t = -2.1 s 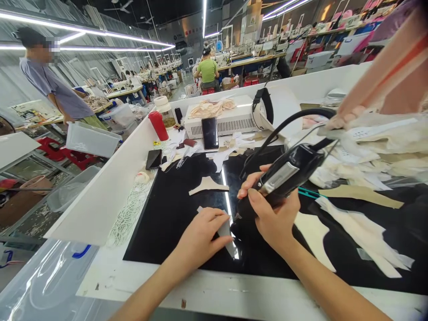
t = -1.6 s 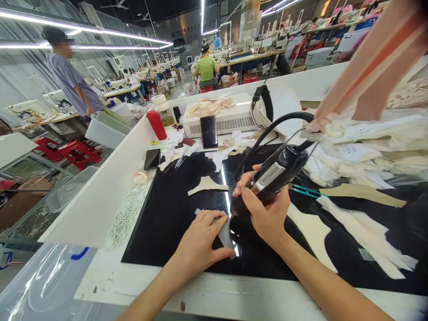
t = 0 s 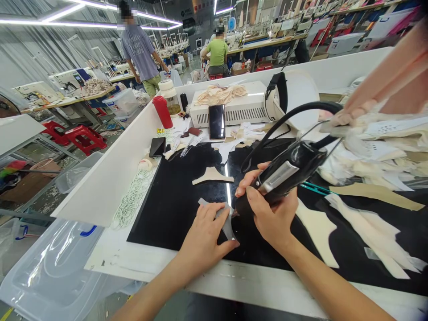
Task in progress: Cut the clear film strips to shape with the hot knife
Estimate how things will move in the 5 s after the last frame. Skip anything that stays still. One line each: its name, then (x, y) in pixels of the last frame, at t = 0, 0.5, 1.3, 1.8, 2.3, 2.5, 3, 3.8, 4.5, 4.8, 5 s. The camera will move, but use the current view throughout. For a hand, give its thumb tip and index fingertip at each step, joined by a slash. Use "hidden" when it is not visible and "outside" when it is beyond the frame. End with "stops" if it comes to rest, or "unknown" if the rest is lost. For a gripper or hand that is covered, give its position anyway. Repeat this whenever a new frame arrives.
black electric hot knife: (281, 179) (290, 186) (304, 198) (311, 203) (337, 181) (333, 190) (317, 206) (313, 186) (296, 197) (287, 197) (325, 190)
clear shaped film strip: (225, 219) (226, 218) (226, 217) (227, 217) (238, 231) (239, 234) (236, 233) (237, 216) (233, 217) (231, 219) (237, 219)
left hand: (236, 243)/(234, 212) (238, 246)/(235, 212) (238, 246)/(234, 212) (238, 248)/(234, 212) (230, 255)/(233, 244) (228, 242)/(234, 240) (232, 237)/(237, 233) (230, 238)/(242, 227) (231, 244)/(241, 232) (230, 249)/(240, 233) (231, 252)/(239, 233)
right hand: (243, 187)/(262, 171) (249, 194)/(263, 178) (255, 208)/(269, 188) (257, 215)/(272, 194) (284, 191)/(305, 174) (272, 201)/(291, 180) (258, 220)/(277, 198) (263, 197)/(283, 178) (252, 209)/(269, 189) (246, 210)/(263, 190) (272, 202)/(291, 182)

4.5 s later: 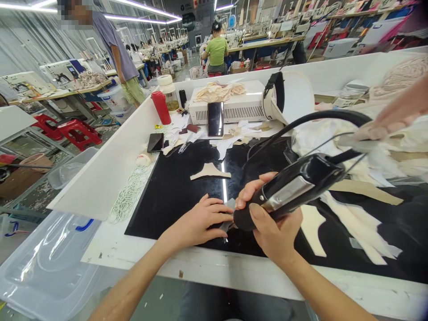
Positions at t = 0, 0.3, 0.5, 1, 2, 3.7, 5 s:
black electric hot knife: (289, 190) (281, 191) (318, 183) (327, 177) (324, 176) (336, 165) (336, 165)
clear shaped film strip: (229, 211) (227, 212) (233, 213) (241, 212) (238, 212) (223, 213) (209, 171)
left hand: (226, 236)/(236, 225) (226, 241)/(236, 226) (227, 244)/(235, 226) (238, 235)/(248, 217) (236, 234)/(246, 221) (223, 203)/(223, 199) (203, 171)/(205, 165)
right hand: (249, 200)/(265, 181) (243, 201)/(259, 183) (267, 193)/(286, 175) (280, 183)/(298, 168) (279, 180)/(301, 168) (233, 201)/(234, 200) (217, 170)/(217, 174)

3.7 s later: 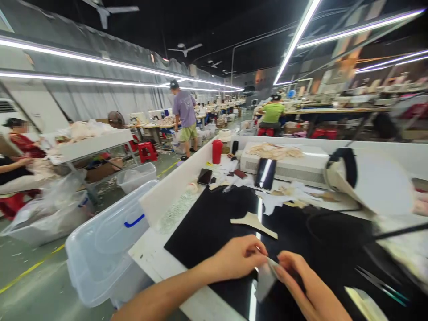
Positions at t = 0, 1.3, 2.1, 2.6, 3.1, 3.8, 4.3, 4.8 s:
clear shaped film strip: (265, 276) (252, 221) hidden hidden hidden hidden hidden hidden
left hand: (268, 264)/(268, 260) (246, 217)/(250, 212) (264, 224)/(268, 223) outside outside outside outside (309, 297)/(292, 297)
right hand: (282, 269)/(282, 268) (263, 224)/(262, 228) outside outside outside unknown

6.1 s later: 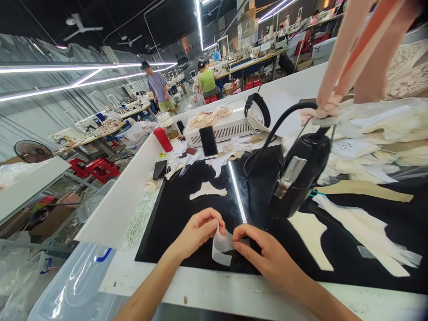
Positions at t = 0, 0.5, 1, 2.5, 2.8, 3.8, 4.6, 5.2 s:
clear shaped film strip: (222, 246) (228, 229) (225, 226) stops
clear shaped film strip: hidden hidden hidden hidden hidden (371, 235) (412, 229) (258, 252)
left hand: (220, 220)/(219, 227) (218, 228)/(224, 228) (216, 227)/(220, 222) (212, 227)/(217, 221) (213, 228)/(217, 221) (213, 229)/(217, 221) (215, 227)/(219, 220) (262, 242)/(263, 253)
right hand: (234, 239)/(234, 246) (243, 231)/(240, 236) (327, 229)/(318, 228) (344, 204)/(343, 214) (358, 209)/(349, 214) (358, 211)/(350, 209) outside/(412, 212) (270, 254)/(265, 246)

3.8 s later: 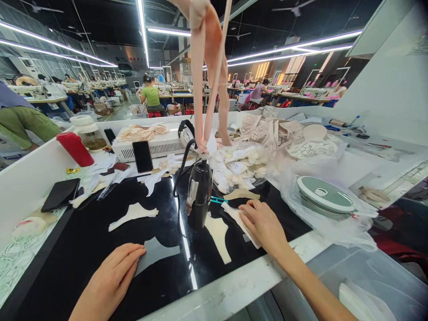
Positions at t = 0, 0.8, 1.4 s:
clear shaped film strip: (249, 226) (258, 220) (179, 276)
left hand: (138, 265)/(145, 252) (140, 261)/(146, 250) (180, 264)/(184, 274)
right hand: (243, 212)/(240, 211) (264, 206)/(258, 209) (188, 274)/(187, 265)

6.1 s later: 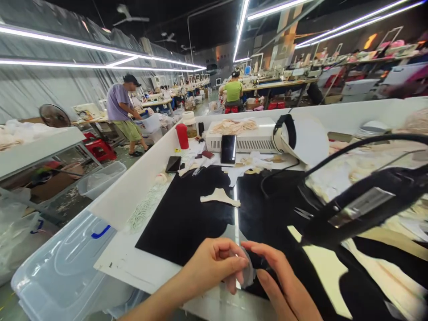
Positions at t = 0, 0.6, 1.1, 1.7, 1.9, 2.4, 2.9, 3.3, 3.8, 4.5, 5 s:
black electric hot knife: (358, 207) (358, 207) (358, 207) (358, 207) (358, 207) (358, 207) (358, 207) (358, 207) (358, 207) (358, 207) (340, 203)
clear shaped film strip: (245, 267) (238, 236) (237, 239) (236, 239) (236, 238) (236, 238) (238, 237) (238, 236) (239, 236) (244, 242) (247, 246)
left hand: (253, 262)/(245, 267) (232, 231)/(229, 229) (230, 236)/(231, 239) (231, 236)/(233, 235) (231, 235)/(233, 234) (230, 234)/(232, 234) (234, 240)/(238, 239) (238, 243)/(242, 239) (240, 244)/(243, 237) (244, 249)/(241, 243) (247, 255)/(243, 248)
right hand: (260, 265)/(249, 252) (250, 238)/(243, 238) (246, 240)/(239, 235) (246, 242)/(238, 234) (247, 242)/(239, 235) (246, 242)/(238, 235) (246, 240)/(237, 234) (245, 240)/(237, 232) (246, 239)/(240, 232) (293, 270)/(286, 252) (303, 211)/(318, 185)

